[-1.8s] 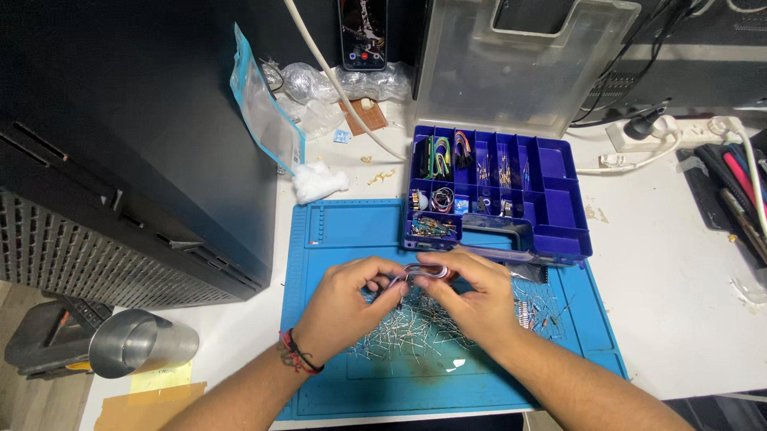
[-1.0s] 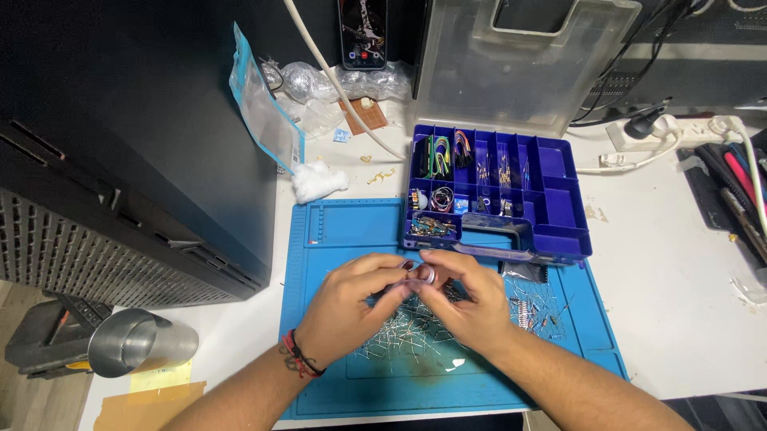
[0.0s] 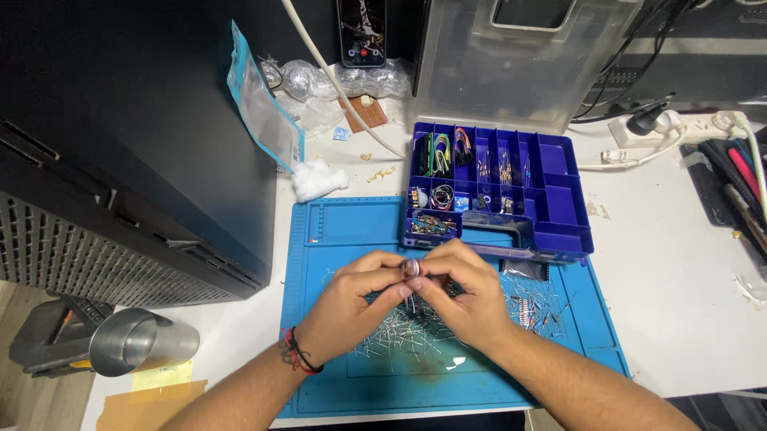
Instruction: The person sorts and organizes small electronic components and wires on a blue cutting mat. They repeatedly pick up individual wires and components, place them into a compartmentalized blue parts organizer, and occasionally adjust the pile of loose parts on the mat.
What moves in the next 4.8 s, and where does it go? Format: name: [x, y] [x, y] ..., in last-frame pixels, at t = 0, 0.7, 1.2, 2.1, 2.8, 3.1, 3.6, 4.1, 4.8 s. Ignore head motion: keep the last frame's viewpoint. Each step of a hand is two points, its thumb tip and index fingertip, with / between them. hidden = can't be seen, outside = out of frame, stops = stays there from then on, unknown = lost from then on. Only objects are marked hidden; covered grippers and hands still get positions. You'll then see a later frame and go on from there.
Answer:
multicolored ribbon jumper wire bundle: [410, 273] [390, 258] [382, 264] [365, 248] [368, 250] [374, 256] [378, 257] [386, 271] [427, 267]
left hand: [410, 289]/[422, 278] [399, 271]/[405, 264] [391, 263]/[400, 258] [375, 248]/[382, 255] [378, 248]/[384, 257] [386, 255]/[390, 264] [387, 255]/[387, 272] [397, 268]/[405, 271] [412, 297]/[416, 299]
right hand: [413, 281]/[411, 271] [403, 283]/[400, 281] [404, 304]/[403, 285] [417, 275]/[410, 261] [421, 273]/[412, 269] [405, 286]/[404, 276] [413, 285]/[405, 280] [398, 299]/[400, 300] [430, 271]/[433, 264]

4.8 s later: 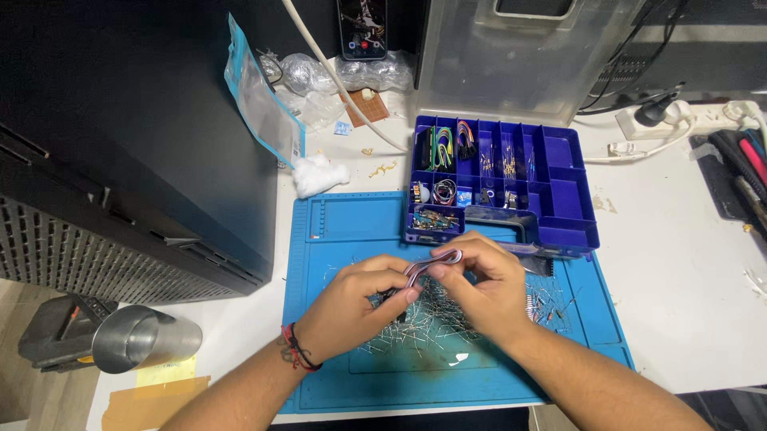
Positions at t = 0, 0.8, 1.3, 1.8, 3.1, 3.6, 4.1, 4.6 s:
multicolored ribbon jumper wire bundle: [429, 263] [425, 263] [427, 266] [428, 278] [410, 268] [412, 277] [419, 272] [439, 253]
left hand: [414, 294]/[418, 296] [398, 268]/[413, 251] [402, 276]/[416, 262] [400, 276]/[415, 262] [399, 275]/[411, 265] [406, 285]/[415, 264] [412, 289]/[419, 269] [411, 291]/[408, 245]
right hand: [432, 267]/[435, 260] [425, 268]/[432, 246] [426, 267]/[430, 259] [423, 278]/[425, 278] [414, 278]/[420, 257] [409, 290]/[410, 261] [425, 269]/[422, 266] [442, 257]/[434, 251]

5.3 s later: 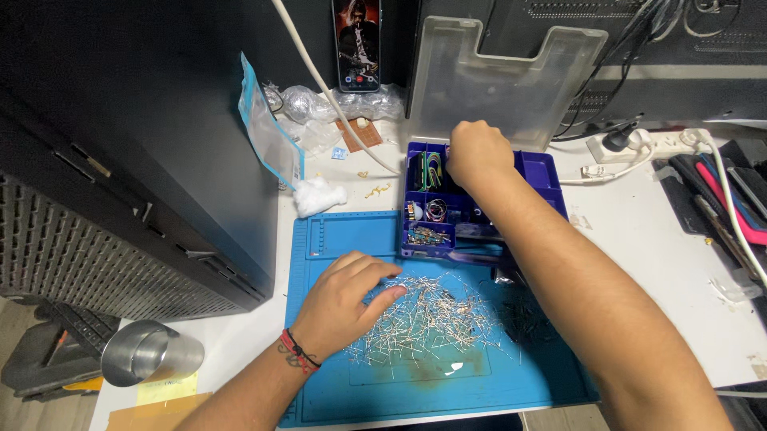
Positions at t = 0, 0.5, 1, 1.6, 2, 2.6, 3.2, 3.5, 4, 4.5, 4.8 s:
multicolored ribbon jumper wire bundle: [448, 205] [454, 177] [455, 177] [456, 171] stops
left hand: [402, 292]/[399, 276] [401, 290]/[398, 277] [401, 289]/[398, 278] [401, 287]/[398, 276] [398, 284]/[396, 272] [370, 290]/[383, 271] [386, 298]/[391, 292] [390, 300]/[403, 293] [395, 305]/[407, 295] stops
right hand: [458, 158]/[464, 154] [457, 182]/[454, 176] [459, 182]/[455, 176] [466, 179]/[458, 163] [461, 177]/[459, 154] [441, 258]/[431, 252] [466, 303]/[466, 301] [467, 296]/[448, 289] [457, 300]/[458, 291] [514, 222]/[516, 218] [533, 215]/[529, 206]

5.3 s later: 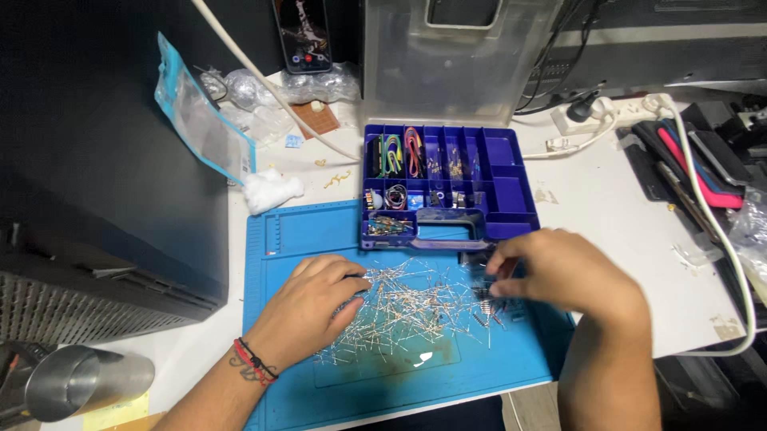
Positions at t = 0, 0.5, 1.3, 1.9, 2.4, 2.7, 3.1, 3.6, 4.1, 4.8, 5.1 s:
right hand: [495, 295]/[493, 276] [492, 310]/[490, 291] [470, 284]/[475, 265] [453, 293]/[460, 293] [457, 302]/[453, 295] [452, 303]/[451, 298] [447, 290]/[450, 284] [443, 205]/[450, 179] [444, 313]/[439, 311] [448, 299]/[435, 305] [442, 302]/[436, 303]

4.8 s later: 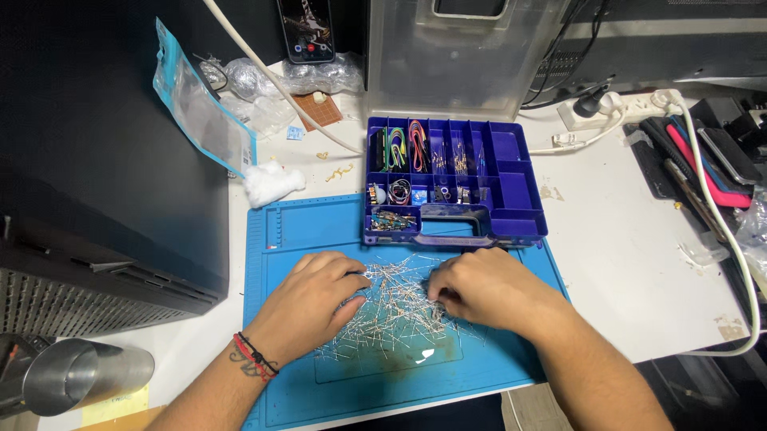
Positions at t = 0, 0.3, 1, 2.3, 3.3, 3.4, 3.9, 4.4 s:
left hand: [362, 302]/[368, 288] [362, 303]/[368, 287] [360, 303]/[369, 288] [360, 305]/[368, 289] [361, 305]/[369, 287] [361, 304]/[369, 287] [362, 305]/[370, 289] [375, 307]/[376, 270]
right hand: [450, 296]/[437, 302] [444, 298]/[438, 300] [435, 290]/[445, 294] [463, 200]/[461, 191] [427, 287]/[421, 289] [427, 286]/[429, 292] [431, 291]/[432, 287] [412, 289]/[411, 282]

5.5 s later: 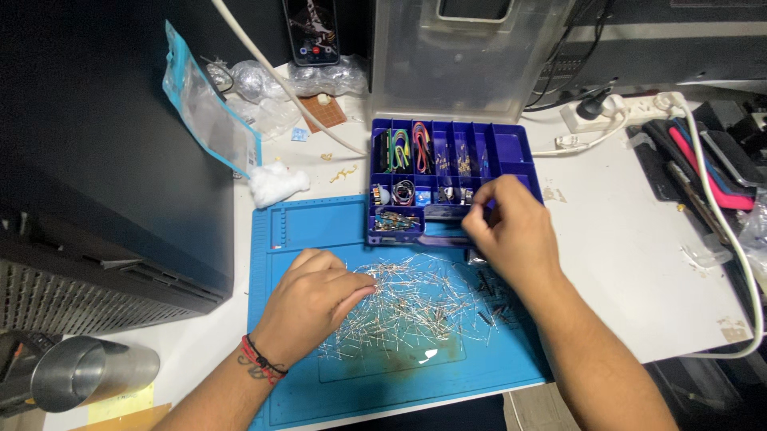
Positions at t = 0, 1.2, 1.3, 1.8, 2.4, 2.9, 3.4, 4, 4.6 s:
right hand: [478, 212]/[481, 206] [416, 266]/[413, 238] [391, 303]/[388, 262] [380, 290]/[382, 275] [389, 273]/[393, 269] [386, 282]/[386, 274] [389, 280]/[384, 273] [387, 287]/[386, 283] [385, 289]/[386, 279]

